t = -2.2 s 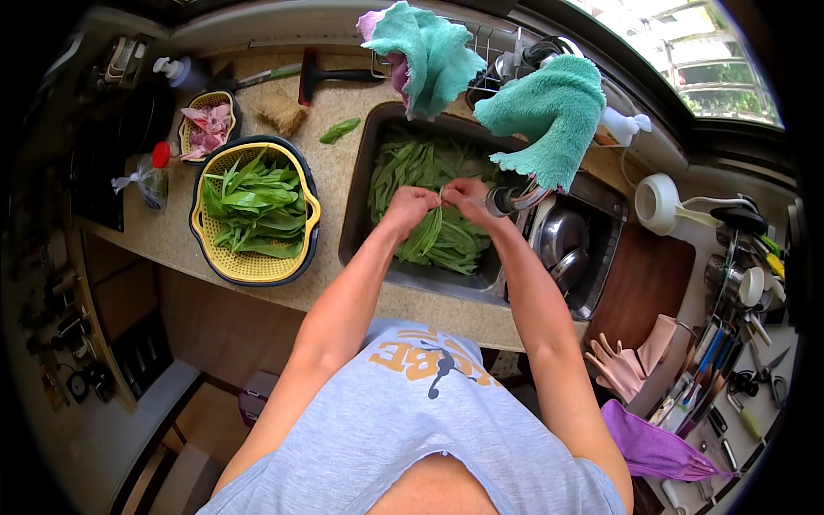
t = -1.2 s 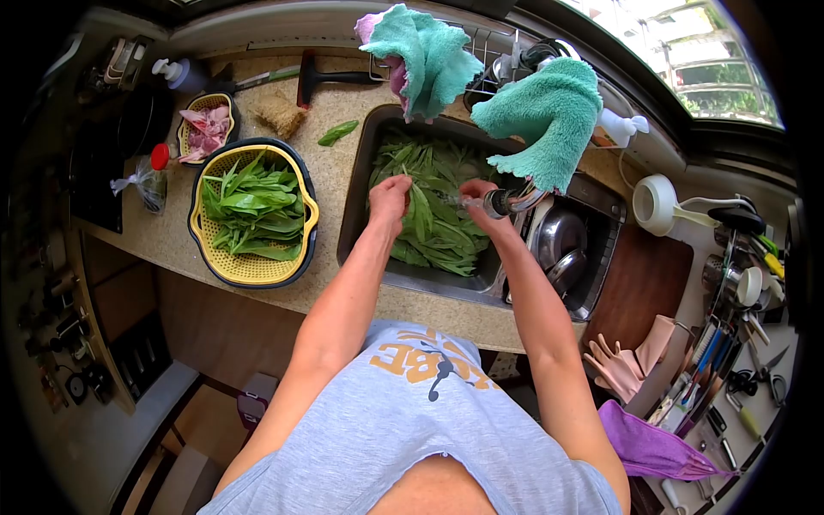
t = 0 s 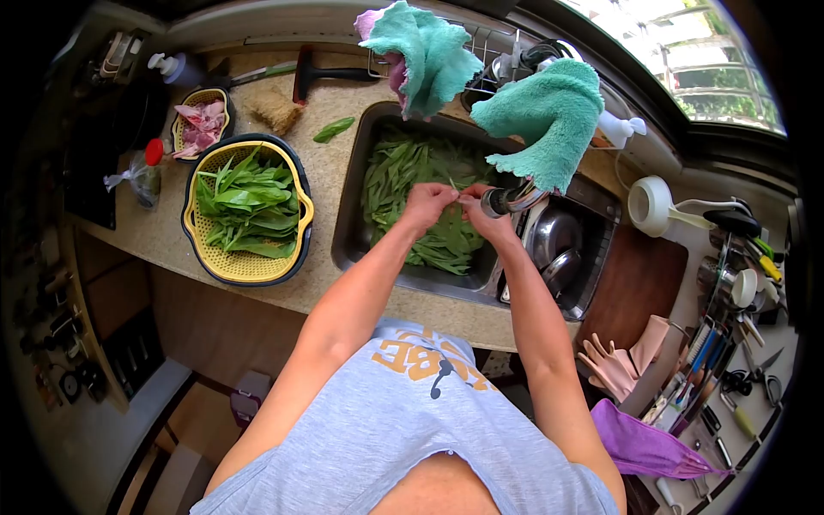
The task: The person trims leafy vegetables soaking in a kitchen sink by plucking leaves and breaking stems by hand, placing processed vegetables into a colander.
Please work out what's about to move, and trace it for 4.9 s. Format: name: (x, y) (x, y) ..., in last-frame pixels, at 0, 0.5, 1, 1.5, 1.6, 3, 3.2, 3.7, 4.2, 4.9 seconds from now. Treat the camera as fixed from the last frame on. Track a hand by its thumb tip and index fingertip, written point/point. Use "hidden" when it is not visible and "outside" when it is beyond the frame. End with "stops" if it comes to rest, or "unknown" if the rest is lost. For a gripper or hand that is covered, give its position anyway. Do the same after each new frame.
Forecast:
green leafy vegetable sprig: (455, 201) (453, 197) (440, 207) (442, 204) (441, 210) (436, 188) (442, 190) (441, 207) (437, 204) (429, 199)
left hand: (456, 192)/(456, 196) (446, 203)/(449, 197) (428, 185)/(426, 188) (444, 193)/(442, 193) (444, 197)/(444, 195) (434, 190)/(430, 187) (447, 197)/(438, 184) (438, 200)/(436, 191) (435, 197)/(431, 190) (429, 194)/(428, 189)
right hand: (461, 196)/(462, 198) (463, 190)/(463, 193) (443, 188)/(442, 189) (445, 193)/(445, 196) (448, 194)/(449, 199) (441, 178)/(439, 175) (447, 184)/(446, 180) (442, 187)/(440, 185) (440, 190)/(437, 188) (438, 190)/(433, 187)

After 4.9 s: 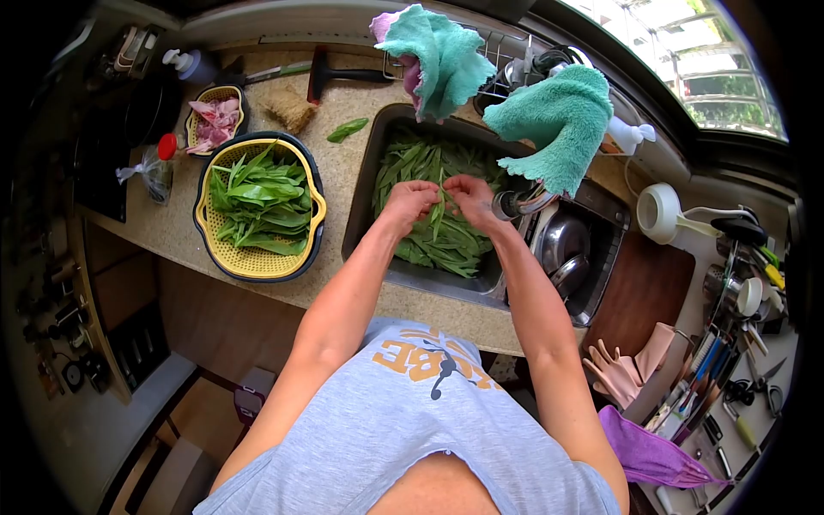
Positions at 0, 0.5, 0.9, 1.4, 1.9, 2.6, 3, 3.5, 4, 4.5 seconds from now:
green leafy vegetable sprig: (440, 201) (454, 205) (447, 193) (436, 202) (409, 168) hidden hidden hidden hidden hidden
green leafy vegetable sprig: hidden hidden hidden hidden hidden (445, 202) (474, 174) (446, 178) (440, 184) (449, 186)
left hand: (440, 196)/(439, 191) (452, 197)/(452, 194) (445, 203)/(441, 188) (429, 191)/(421, 183) (388, 181)/(386, 176) (287, 169)/(283, 166) (472, 199)/(469, 194) (410, 194)/(406, 189) (439, 192)/(439, 189) (443, 196)/(444, 187)
right hand: (449, 192)/(445, 189) (458, 192)/(455, 191) (451, 189)/(449, 180) (445, 201)/(442, 195) (443, 184)/(437, 173) (455, 199)/(453, 188) (478, 189)/(478, 187) (462, 177)/(459, 175) (455, 186)/(446, 177) (455, 189)/(457, 179)

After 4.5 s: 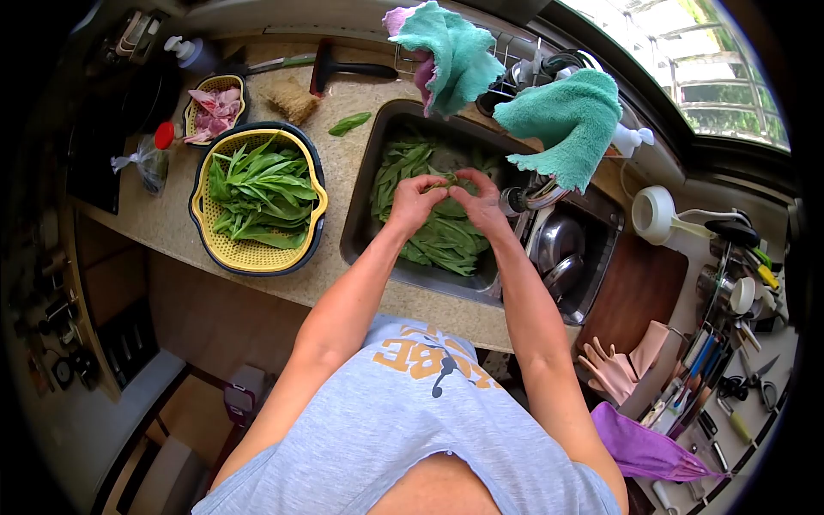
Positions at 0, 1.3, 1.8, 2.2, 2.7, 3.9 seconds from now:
green leafy vegetable sprig: (451, 183) (437, 204) (445, 192) (438, 202) (428, 222) (458, 198)
left hand: (445, 192)/(446, 183) (436, 194)/(441, 195) (441, 191)/(438, 184) (436, 186)/(438, 185) (435, 200)/(435, 200) (452, 200)/(450, 193)
right hand: (456, 186)/(459, 176) (454, 184)/(453, 190) (451, 193)/(447, 185) (452, 189)/(447, 184) (456, 181)/(455, 174) (465, 190)/(468, 193)

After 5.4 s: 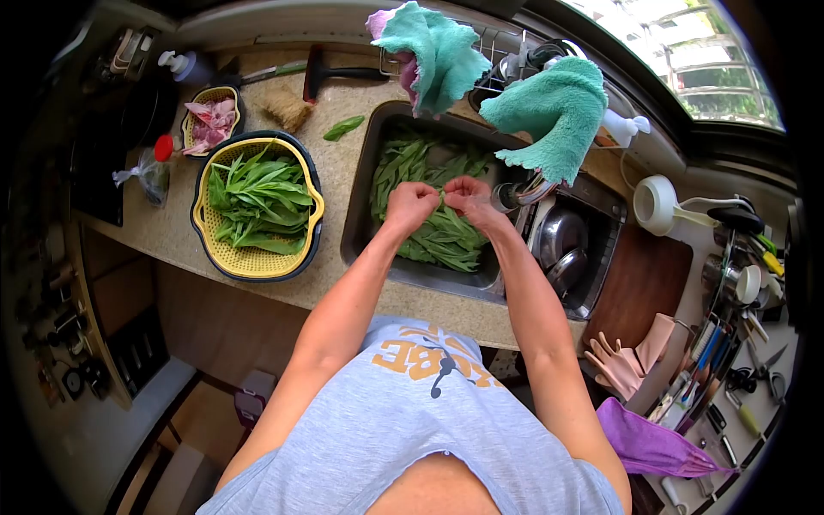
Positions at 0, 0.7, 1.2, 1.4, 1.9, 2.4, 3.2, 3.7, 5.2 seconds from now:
green leafy vegetable sprig: (442, 197) (436, 203) (447, 199) (449, 201) (451, 206) (453, 208) (459, 199) (449, 191) (437, 199)
left hand: (437, 198)/(436, 197) (427, 194)/(425, 191) (444, 198)/(440, 193) (444, 197)/(443, 194) (446, 208)/(444, 203) (445, 206)/(443, 204) (439, 212)/(438, 210) (432, 184)/(431, 172) (434, 179)/(434, 175)
right hand: (447, 195)/(445, 191) (444, 202)/(445, 192) (453, 198)/(457, 198) (455, 196)/(456, 197) (454, 195)/(457, 204) (454, 192)/(455, 200) (473, 179)/(473, 175) (457, 183)/(453, 185) (446, 197)/(447, 194)

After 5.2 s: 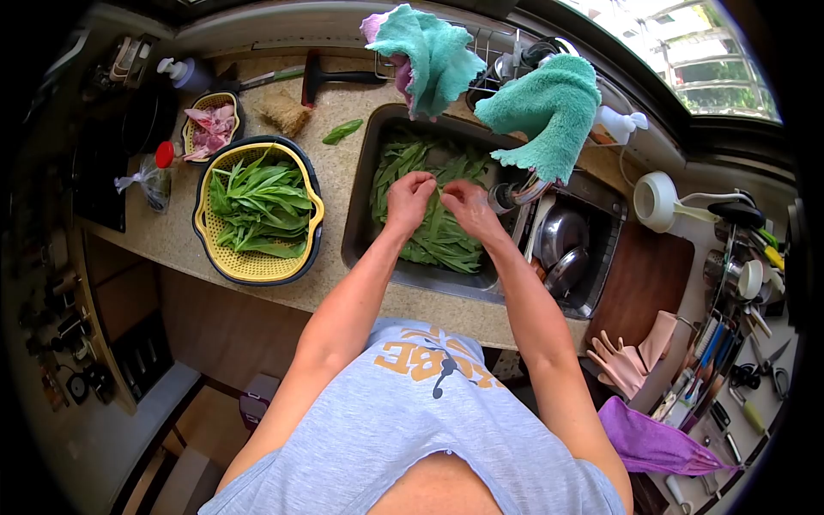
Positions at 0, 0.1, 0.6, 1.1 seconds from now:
left hand: (433, 181)/(433, 177) (435, 182)/(435, 179) (446, 190)/(444, 182) (444, 204)/(444, 179)

